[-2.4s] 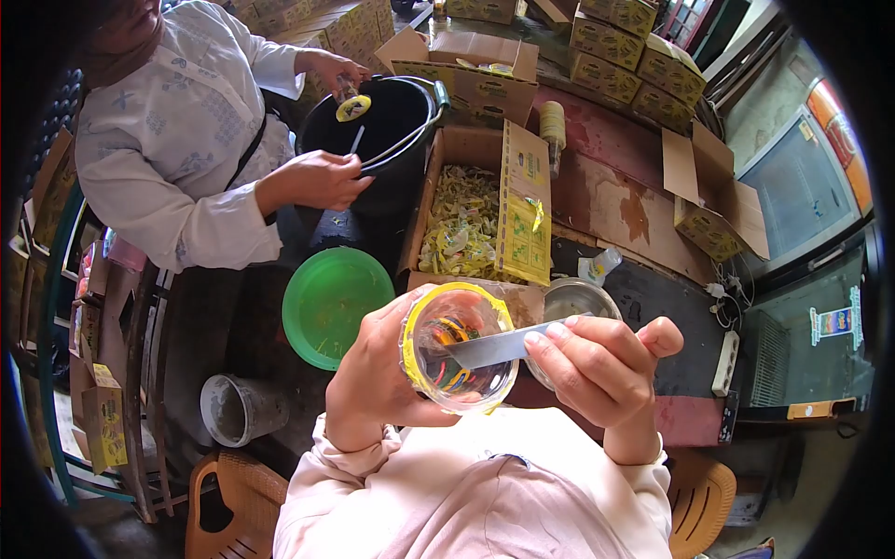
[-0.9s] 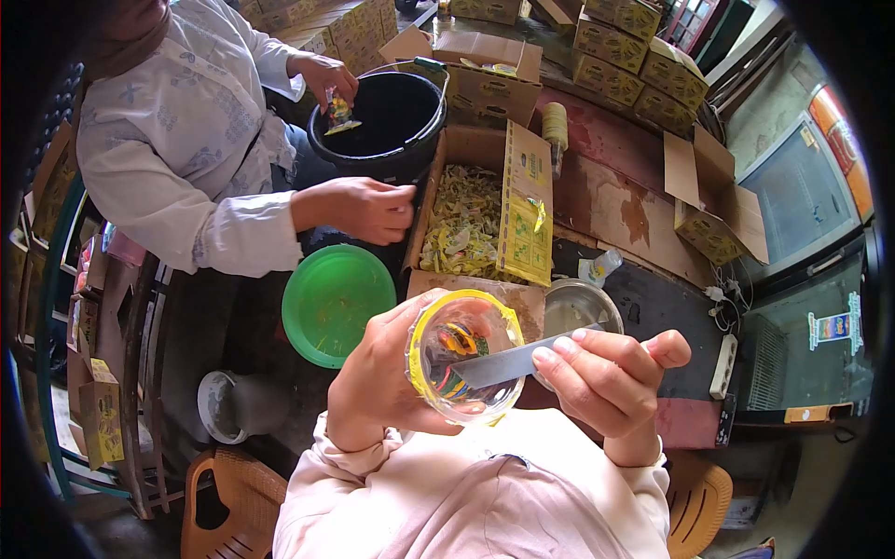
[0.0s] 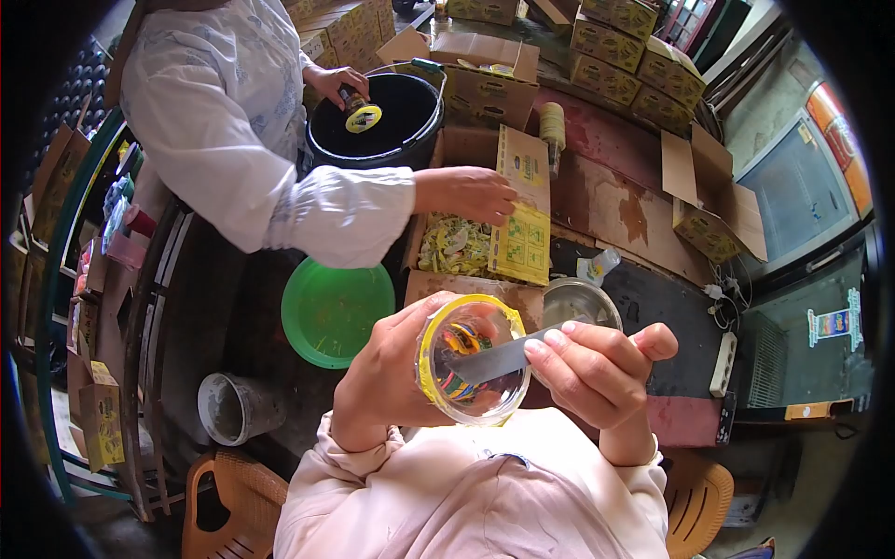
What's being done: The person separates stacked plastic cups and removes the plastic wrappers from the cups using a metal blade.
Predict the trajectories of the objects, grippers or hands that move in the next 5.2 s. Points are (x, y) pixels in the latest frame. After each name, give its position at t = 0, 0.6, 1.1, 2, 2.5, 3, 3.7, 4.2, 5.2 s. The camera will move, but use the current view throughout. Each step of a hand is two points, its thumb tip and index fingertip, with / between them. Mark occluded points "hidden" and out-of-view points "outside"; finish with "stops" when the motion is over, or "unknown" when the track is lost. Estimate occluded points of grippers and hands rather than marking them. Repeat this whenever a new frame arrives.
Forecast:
clear plastic cup with yellow rim: (473, 359) (478, 367) (488, 374) (479, 369) (451, 336) (462, 346) (432, 331) (360, 329) (435, 330)
flat metal blade: (501, 359) (505, 356) (503, 360) (539, 354) (521, 304) (521, 315) (520, 328) stops
open cardboard box of yellow wrapper scraps: (468, 231) (468, 231) (468, 231) (468, 231) (468, 231) (468, 231) (468, 231) (468, 231) (509, 213)
left hand: (501, 394)/(488, 320) (496, 405)/(498, 320) (505, 416)/(509, 332) (496, 427)/(510, 333) (475, 391)/(473, 301) (481, 384)/(468, 299) (446, 363)/(429, 291) (372, 358)/(359, 303) (455, 350)/(438, 310)
right hand: (541, 353)/(534, 353) (550, 353)/(534, 356) (551, 358)/(536, 354) (580, 350)/(563, 359) (546, 327)/(542, 318) (513, 341)/(527, 321) (455, 312)/(467, 309) (514, 280)/(529, 257) (539, 256)/(557, 233)

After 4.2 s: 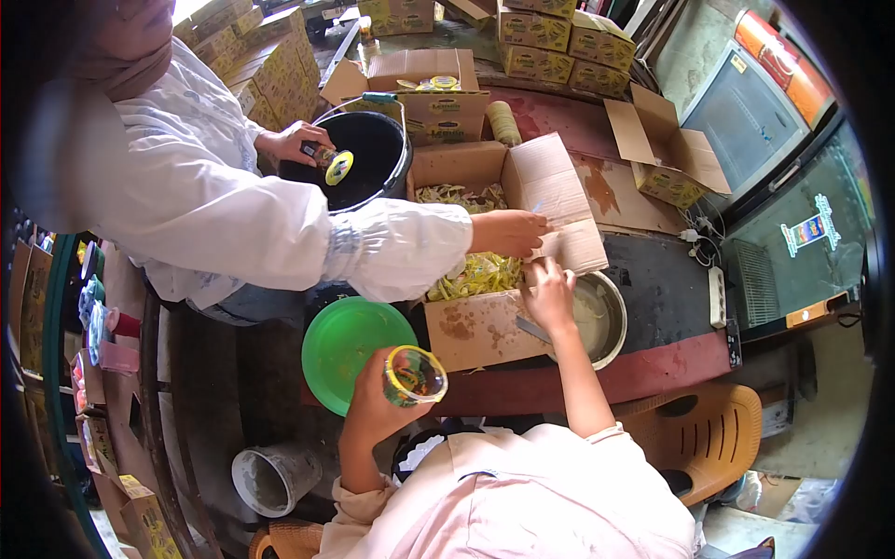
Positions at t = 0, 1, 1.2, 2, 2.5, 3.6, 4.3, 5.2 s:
clear plastic cup with yellow rim: (413, 377) (477, 356) (489, 346) (483, 342) (457, 334) (481, 355) (533, 307) (526, 292)
flat metal blade: (533, 330) (533, 330) (533, 330) (533, 330) (533, 330) (549, 349) (596, 276) (608, 260)
open cardboard box of yellow wrapper scraps: (473, 245) (486, 235) (488, 228) (483, 232) stops
left hand: (431, 399)/(404, 354) (500, 368)/(473, 337) (511, 356)/(493, 332) (500, 341)/(488, 326) (476, 342)/(459, 317) (506, 370)/(479, 328) (566, 334)/(533, 275) (559, 317)/(508, 263)
right hand: (522, 286)/(530, 261) (532, 255)/(542, 229) (531, 248)/(537, 223) (527, 272)/(533, 254) (574, 281)/(575, 272) (563, 361)/(561, 358) (588, 299)/(599, 293) (587, 289)/(603, 273)

